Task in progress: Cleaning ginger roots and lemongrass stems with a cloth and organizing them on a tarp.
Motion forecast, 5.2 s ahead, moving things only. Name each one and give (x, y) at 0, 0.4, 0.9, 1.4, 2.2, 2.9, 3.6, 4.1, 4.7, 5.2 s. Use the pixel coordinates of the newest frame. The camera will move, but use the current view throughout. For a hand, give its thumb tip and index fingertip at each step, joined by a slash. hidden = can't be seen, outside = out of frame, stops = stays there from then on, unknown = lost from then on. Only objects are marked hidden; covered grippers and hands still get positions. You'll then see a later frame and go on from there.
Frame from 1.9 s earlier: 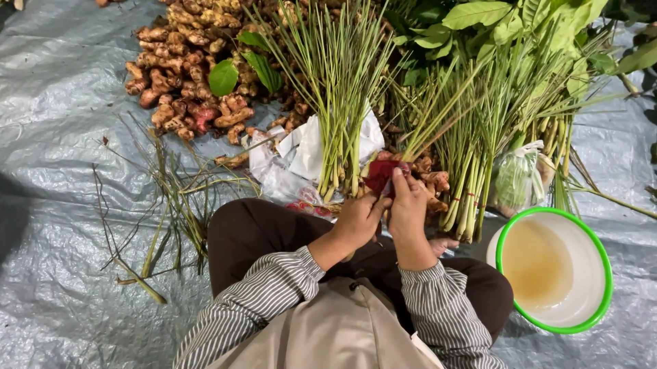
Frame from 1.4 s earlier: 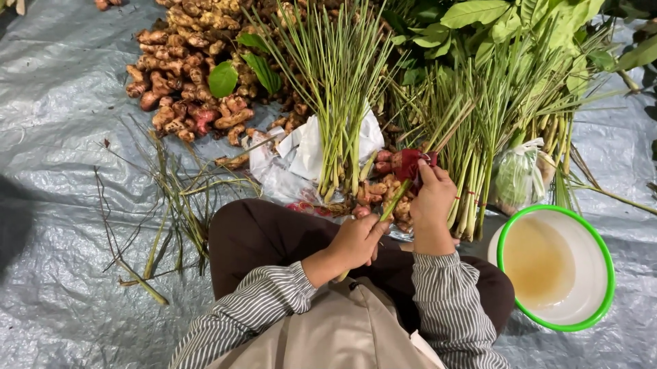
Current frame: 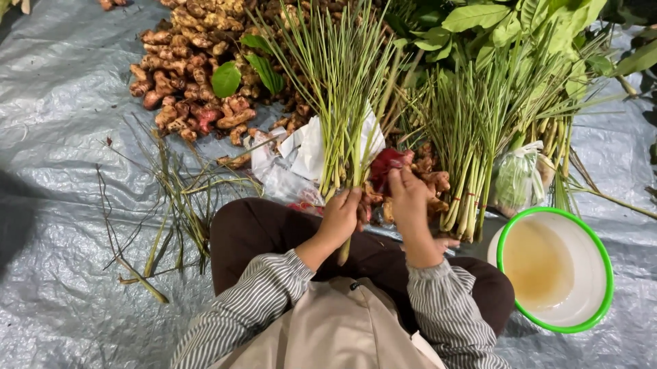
dark red cloth: (387, 167) (368, 182) (391, 175) (432, 167) (353, 191) (396, 171) (438, 163) (371, 183) (385, 177) (389, 173)
thick lemongrass stalk: (368, 152) (384, 153) (401, 165) (421, 182) (379, 146) (412, 157) (429, 179) (382, 149) (401, 161) (410, 152)
left hand: (354, 185)/(368, 205) (361, 186)/(371, 209) (372, 206)/(378, 227) (371, 230)/(373, 251) (347, 196)/(351, 209) (361, 215)/(369, 233) (374, 246)/(364, 240) (363, 198)/(364, 204) (367, 206)/(372, 219) (369, 206)/(362, 220)
right hand: (388, 169)/(384, 167) (373, 177)/(368, 182) (400, 162)/(402, 172) (449, 151)/(444, 161) (355, 188)/(352, 192) (404, 158)/(404, 166) (459, 152)/(453, 159) (376, 181)/(370, 188) (390, 169)/(389, 174) (390, 167)/(391, 171)

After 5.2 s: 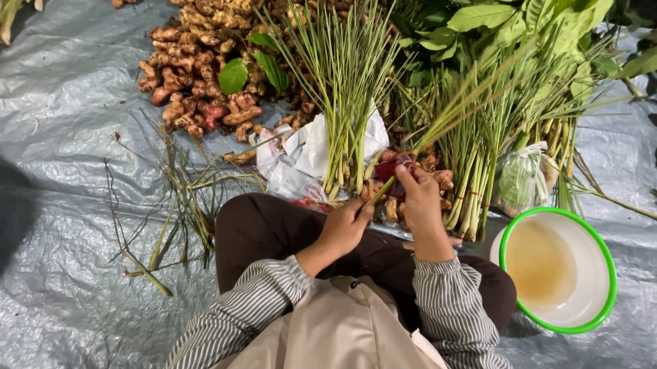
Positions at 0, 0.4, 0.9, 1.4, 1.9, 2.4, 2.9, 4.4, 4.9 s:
dark red cloth: (394, 172) (364, 187) (374, 182) (380, 177) (368, 188) (359, 192) (353, 192) (365, 185) (366, 183)
thick lemongrass stalk: (416, 152) (385, 141) (395, 142) (400, 139) (383, 126) (359, 111) (353, 111) stops
left hand: (374, 205)/(367, 218) (361, 200)/(362, 220) (363, 197)/(366, 218) (366, 199)/(380, 218) (370, 155)/(363, 155) (363, 136)/(366, 145) (350, 127)/(359, 130) (364, 131)/(365, 129) (359, 123)/(361, 121)
right hand: (396, 166)/(396, 170) (365, 183)/(369, 187) (378, 176)/(381, 180) (382, 171)/(388, 180) (361, 185)/(365, 193) (355, 196)/(359, 188) (354, 192)/(356, 196) (364, 185)/(373, 159) (363, 185)/(372, 158)

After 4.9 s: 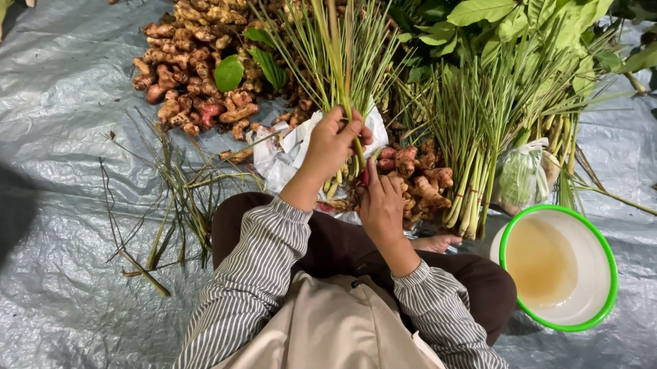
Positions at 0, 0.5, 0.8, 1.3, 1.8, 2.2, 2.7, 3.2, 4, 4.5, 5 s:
dark red cloth: (364, 181) (361, 180) (364, 180) (361, 186) (363, 185) (390, 170) (381, 174) (371, 180) (364, 181) (383, 163) (396, 158)
thick lemongrass stalk: (347, 105) (362, 106) (379, 109) (361, 105) (373, 108) (418, 120) (401, 109) (361, 105) (395, 125) (396, 132) (408, 136)
left hand: (358, 120)/(360, 118) (370, 124)/(375, 119) (377, 139)/(391, 128) (367, 126)/(379, 109) (376, 141)/(383, 120) (387, 182)/(385, 174) (381, 189)/(380, 170) (373, 186)/(368, 165) (357, 185)/(361, 198) (362, 189)/(364, 210) (369, 202)/(370, 223)
right hand: (362, 183)/(370, 156) (363, 183)/(371, 159) (365, 183)/(369, 164) (361, 188)/(363, 173) (369, 185)/(364, 187) (397, 171)/(389, 172) (385, 173)/(395, 149) (377, 179)/(379, 154) (356, 184)/(361, 169) (375, 176)/(378, 154) (391, 167)/(398, 152)

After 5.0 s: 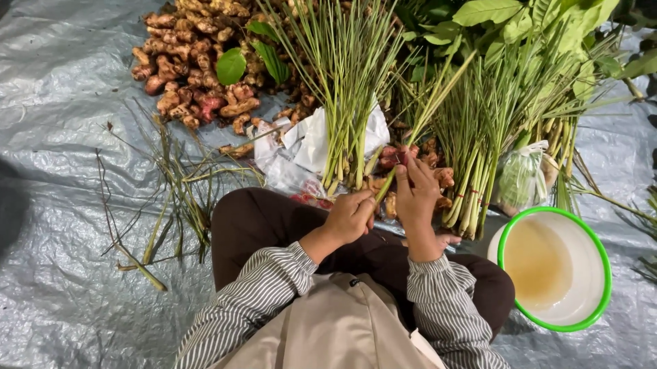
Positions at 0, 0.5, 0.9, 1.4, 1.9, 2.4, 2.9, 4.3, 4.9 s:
dark red cloth: (400, 158) (411, 159) (395, 167) (406, 161) (410, 161) (380, 178) (404, 163) (354, 188) (368, 195)
thick lemongrass stalk: (414, 136) (420, 149) (407, 138) (413, 145) (420, 149) (403, 128) (411, 142) (357, 110) (351, 103)
left hand: (373, 201)/(373, 222) (382, 211)/(379, 229) (375, 196)/(373, 215) (379, 210)/(377, 229) (378, 211)/(378, 234) (369, 185)/(370, 202) (375, 189)/(379, 224) (357, 129)/(358, 134) (353, 115)/(346, 116)
right hand: (396, 167)/(403, 152) (411, 163)/(420, 150) (388, 169)/(397, 156) (397, 166)/(404, 155) (405, 165)/(415, 155) (377, 174)/(384, 163) (394, 170)/(402, 159) (353, 193)/(351, 181) (365, 192)/(363, 181)

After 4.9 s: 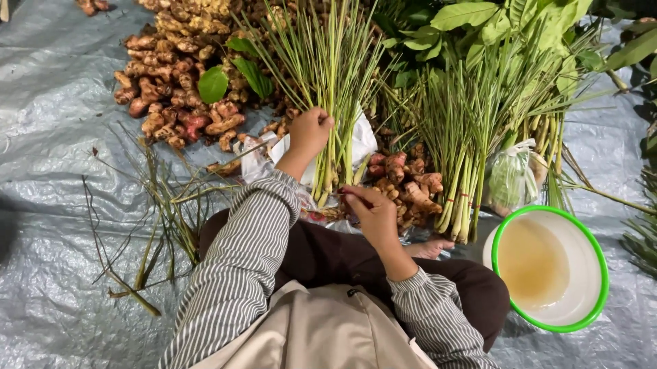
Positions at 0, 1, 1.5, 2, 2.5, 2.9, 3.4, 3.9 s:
dark red cloth: (351, 200) (390, 178) (395, 176) (405, 172) (366, 189) (373, 187) (408, 176) (415, 174)
thin lemongrass stalk: hidden hidden (421, 116) (396, 118) (396, 126) (413, 138) (416, 153) (403, 152)
left hand: (333, 119)/(327, 120) (382, 147)/(392, 144) (390, 143)/(387, 141) (353, 163)/(354, 154) (351, 188)/(354, 178) (364, 200)/(368, 193) (373, 236)/(378, 226) (366, 228)/(376, 216)
right hand: (348, 197)/(345, 186) (405, 172)/(405, 164) (413, 169)/(414, 161) (428, 170)/(429, 155) (385, 181)/(379, 166) (375, 189)/(397, 168) (408, 172)/(417, 162) (435, 167)/(440, 149)

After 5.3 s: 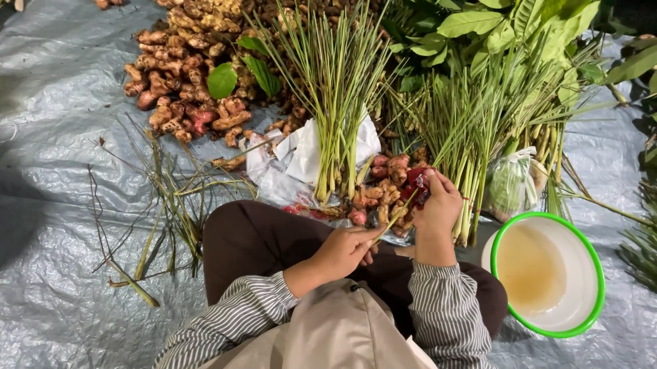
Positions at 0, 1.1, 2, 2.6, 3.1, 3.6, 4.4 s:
dark red cloth: (416, 184) (444, 183) (370, 186) (371, 188) (399, 184) (429, 179) (394, 175)
thin lemongrass stalk: (427, 176) (440, 190) (395, 150) (393, 158) (409, 179) (425, 185) (349, 151)
left hand: (372, 237)/(388, 236) (359, 255)/(356, 262) (354, 201)/(363, 211) (372, 212)/(368, 226) (367, 235)/(372, 243) (349, 254)/(354, 260) (331, 214)/(339, 223)
right hand: (432, 170)/(436, 170) (464, 168)/(464, 170) (373, 195)/(382, 176) (378, 184)/(383, 179) (415, 167)/(419, 173) (445, 164)/(446, 171) (409, 169)/(400, 167)

